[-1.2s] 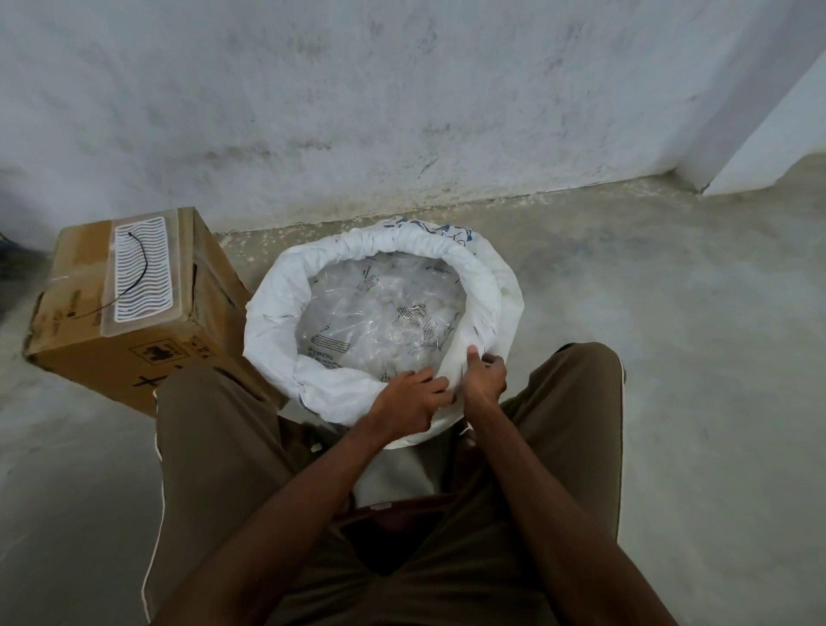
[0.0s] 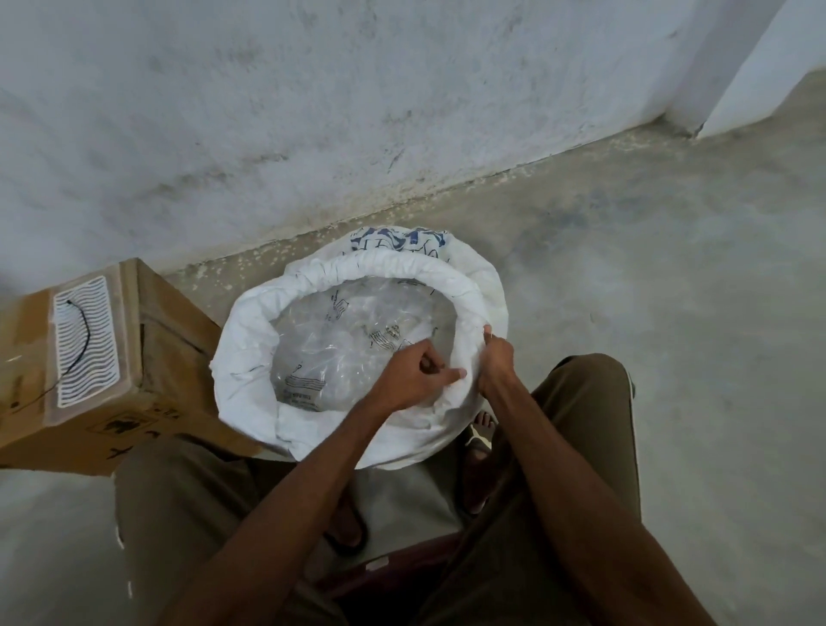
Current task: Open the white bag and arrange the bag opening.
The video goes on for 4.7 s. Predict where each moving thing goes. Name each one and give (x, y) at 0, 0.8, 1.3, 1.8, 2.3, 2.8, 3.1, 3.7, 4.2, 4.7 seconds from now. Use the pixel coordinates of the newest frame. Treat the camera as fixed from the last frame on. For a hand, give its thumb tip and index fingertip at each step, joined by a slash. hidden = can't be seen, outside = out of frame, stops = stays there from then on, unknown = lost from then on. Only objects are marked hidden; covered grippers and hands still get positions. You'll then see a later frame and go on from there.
left hand: (464, 375)/(441, 368) (425, 296)/(421, 262) (415, 254)/(413, 261) (420, 258)/(414, 241) (358, 238)/(353, 254) (343, 249)/(327, 238) (304, 246)/(306, 261) (307, 278)/(285, 262) (315, 289)/(280, 268) (276, 270)/(263, 239)
right hand: (486, 325)/(473, 343) (483, 291)/(475, 304) (474, 283)/(478, 298) (450, 254)/(459, 275) (433, 260)/(434, 245) (387, 236)/(393, 239) (381, 231)/(382, 228) (339, 241)/(354, 242) (340, 249)/(345, 231) (392, 249)/(366, 229)

